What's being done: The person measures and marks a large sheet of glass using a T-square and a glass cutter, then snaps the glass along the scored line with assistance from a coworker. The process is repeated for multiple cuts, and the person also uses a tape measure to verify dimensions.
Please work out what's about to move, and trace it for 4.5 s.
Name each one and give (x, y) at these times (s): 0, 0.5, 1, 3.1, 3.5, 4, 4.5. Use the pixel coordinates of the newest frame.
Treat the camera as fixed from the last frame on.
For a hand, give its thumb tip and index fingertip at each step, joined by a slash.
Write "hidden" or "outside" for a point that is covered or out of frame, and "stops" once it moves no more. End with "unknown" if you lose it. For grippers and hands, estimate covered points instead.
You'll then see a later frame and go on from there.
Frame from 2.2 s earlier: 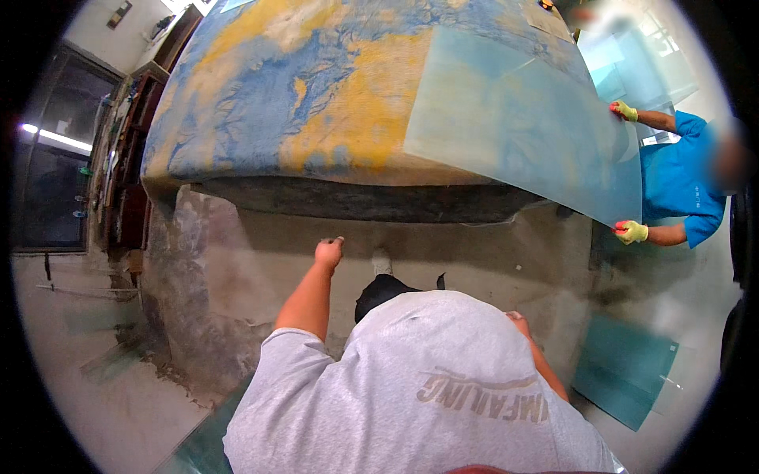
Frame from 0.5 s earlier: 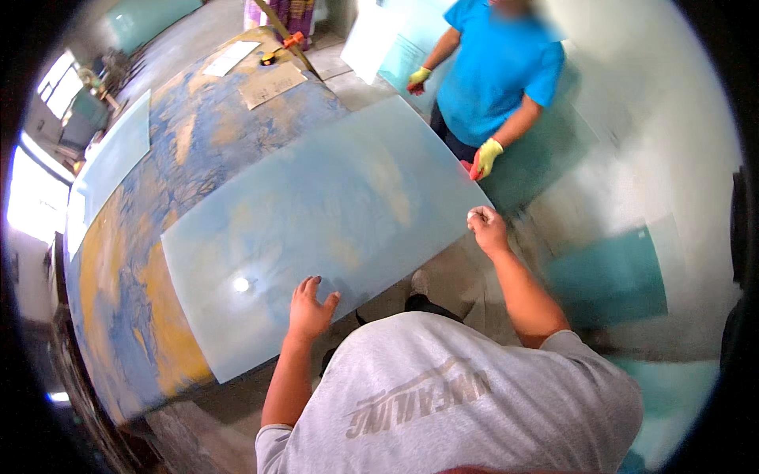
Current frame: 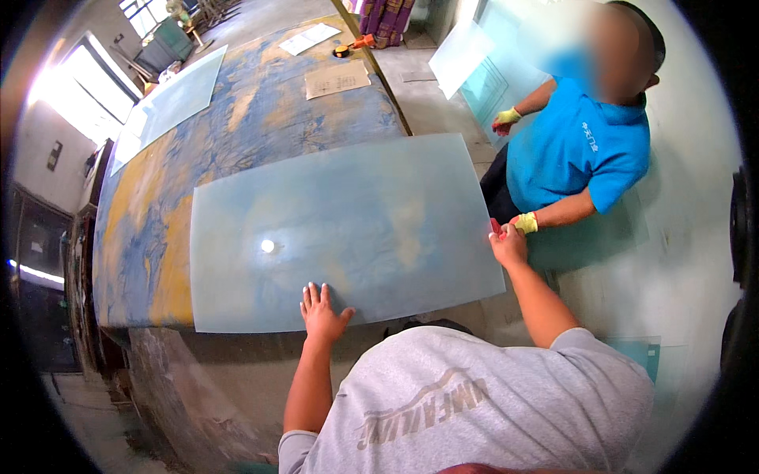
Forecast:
large frosted glass sheet: (344, 235) (340, 229) (328, 227) (330, 205) (328, 210) (327, 200) (320, 206)
gold T-square glass cutter with orange slider: (364, 45) (364, 45) (364, 45) (364, 45) (364, 45) (421, 56) (421, 67)
left hand: (351, 310)/(322, 285) (361, 302)/(329, 278) (395, 277)/(360, 267) (386, 283)/(388, 288) (405, 251)/(386, 268) (442, 179)/(403, 192) (444, 184)/(404, 197)
right hand: (493, 233)/(505, 227) (496, 244)/(498, 247) (458, 242)/(457, 247) (440, 164)/(440, 169) (458, 131)/(460, 138) (424, 82)/(421, 75) (427, 94)/(424, 88)

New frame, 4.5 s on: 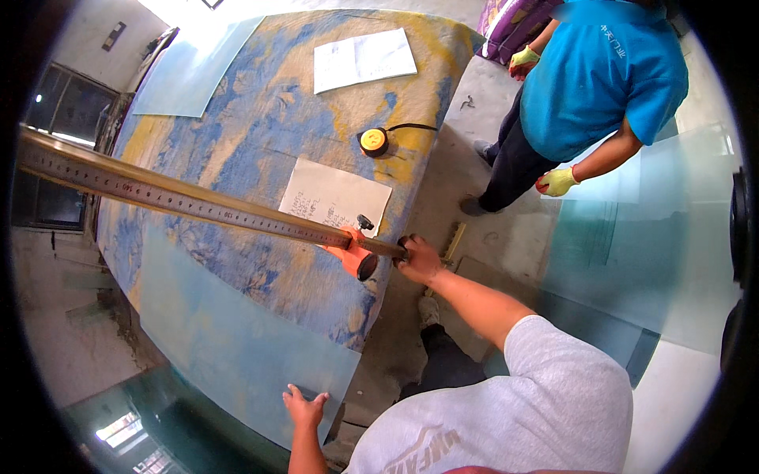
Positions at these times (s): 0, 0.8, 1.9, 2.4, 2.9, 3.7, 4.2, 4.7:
gold T-square glass cutter with orange slider: (385, 249) (381, 247) (417, 427) outside outside outside outside outside
left hand: (328, 397)/(288, 385) (329, 398)/(289, 387) (366, 456)/(358, 442) (367, 472)/(364, 463) outside outside outside outside
right hand: (400, 260)/(403, 246) (398, 263)/(398, 255) (432, 348)/(439, 345) outside outside unknown

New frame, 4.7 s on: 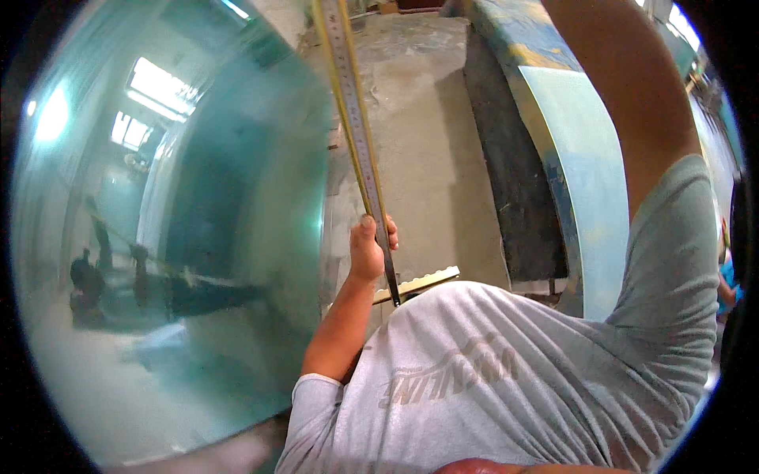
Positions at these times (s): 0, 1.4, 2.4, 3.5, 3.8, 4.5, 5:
gold T-square glass cutter with orange slider: (353, 118) (384, 68) (489, 120) (496, 130) (494, 132) (501, 137) (510, 140)
left hand: (362, 217)/(390, 226) (379, 115)/(419, 149) (459, 158)/(479, 210) (468, 172)/(482, 204) (468, 173)/(481, 206) (471, 178)/(488, 210) (481, 178)/(495, 210)

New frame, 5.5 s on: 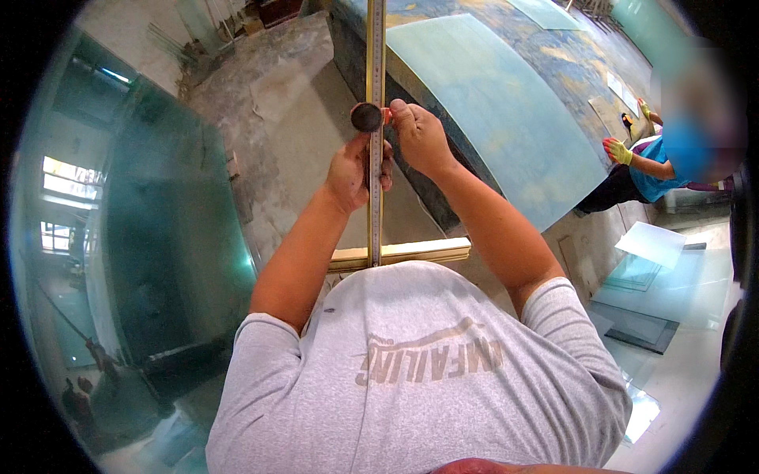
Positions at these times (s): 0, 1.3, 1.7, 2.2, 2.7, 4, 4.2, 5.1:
gold T-square glass cutter with orange slider: (376, 83) (328, 39) (296, 6) outside (522, 4) (493, 26) (494, 30) (474, 23)
left hand: (363, 129)/(386, 148) (322, 138)/(346, 133) (278, 121)/(319, 120) (306, 169)/(307, 174) (396, 121)/(398, 128) (402, 90)/(401, 97) (402, 91)/(401, 99) (379, 75)/(377, 80)
right hand: (394, 104)/(396, 121) (361, 81)/(361, 111) (241, 25)/(266, 26) outside outside (493, 14)/(493, 19) (494, 18)/(495, 23) (465, 23)/(466, 27)

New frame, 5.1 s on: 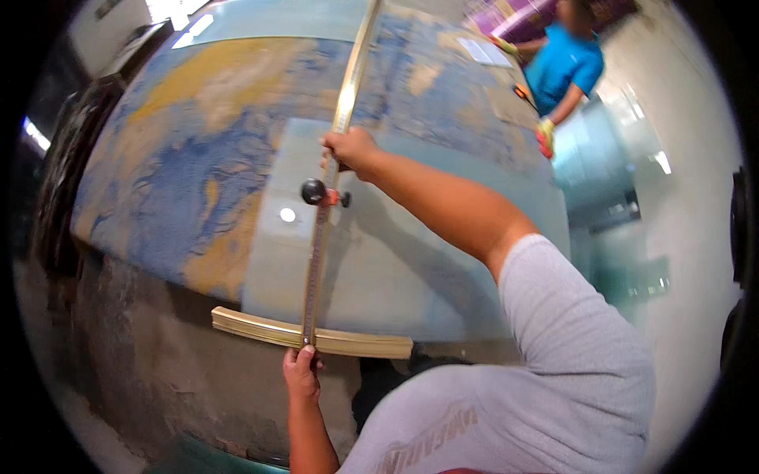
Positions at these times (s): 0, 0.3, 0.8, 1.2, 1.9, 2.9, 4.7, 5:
gold T-square glass cutter with orange slider: (338, 136) (321, 164) (286, 196) (276, 193) (470, 215) (638, 223) (654, 234) (647, 235)
left hand: (308, 348)/(308, 347) (313, 340)/(314, 343) (315, 338)/(317, 342) (313, 334)/(315, 337) (387, 338)/(385, 345) (533, 326)/(528, 332) (580, 317)/(577, 324) (597, 323)/(593, 335)
right hand: (322, 143)/(327, 148) (324, 144)/(326, 150) (325, 152)/(333, 160) (325, 149)/(333, 158) (384, 161)/(395, 169) (527, 186)/(530, 193) (569, 198)/(570, 205) (587, 213)/(586, 214)

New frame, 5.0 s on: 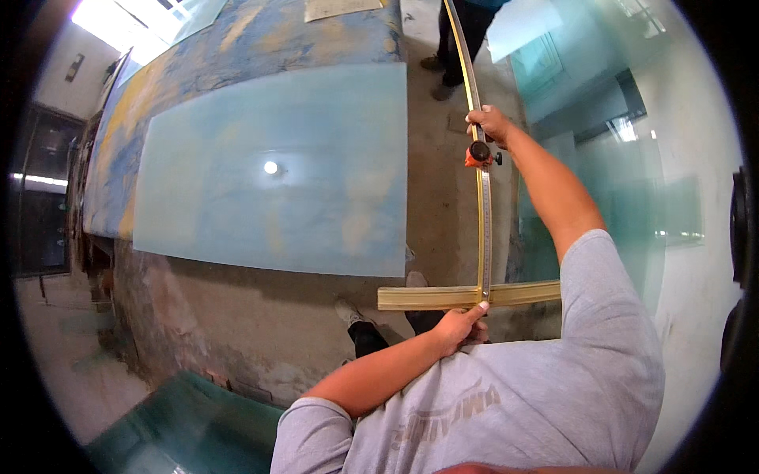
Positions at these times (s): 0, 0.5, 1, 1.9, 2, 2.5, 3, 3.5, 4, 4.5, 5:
gold T-square glass cutter with orange slider: (474, 109) (497, 195) (518, 299) (592, 393) (598, 384) (585, 363) stops
left hand: (484, 302)/(482, 321) (386, 350)/(378, 343) (307, 357)/(306, 353) (341, 345)/(335, 344) (334, 349)/(328, 347) (341, 346)/(332, 344) (302, 325)/(303, 328) (236, 265)/(259, 263) (235, 262)/(253, 270) (265, 310)/(272, 321) (272, 313)/(275, 317)
right hand: (466, 117)/(469, 120) (476, 194)/(479, 199) (491, 273)/(492, 277) (601, 357)/(595, 362) (600, 350)/(594, 354) (591, 344)/(585, 345) (436, 284)/(435, 289) (402, 217)/(401, 223) (446, 209)/(443, 219) (479, 291)/(476, 294) (479, 294)/(476, 294)

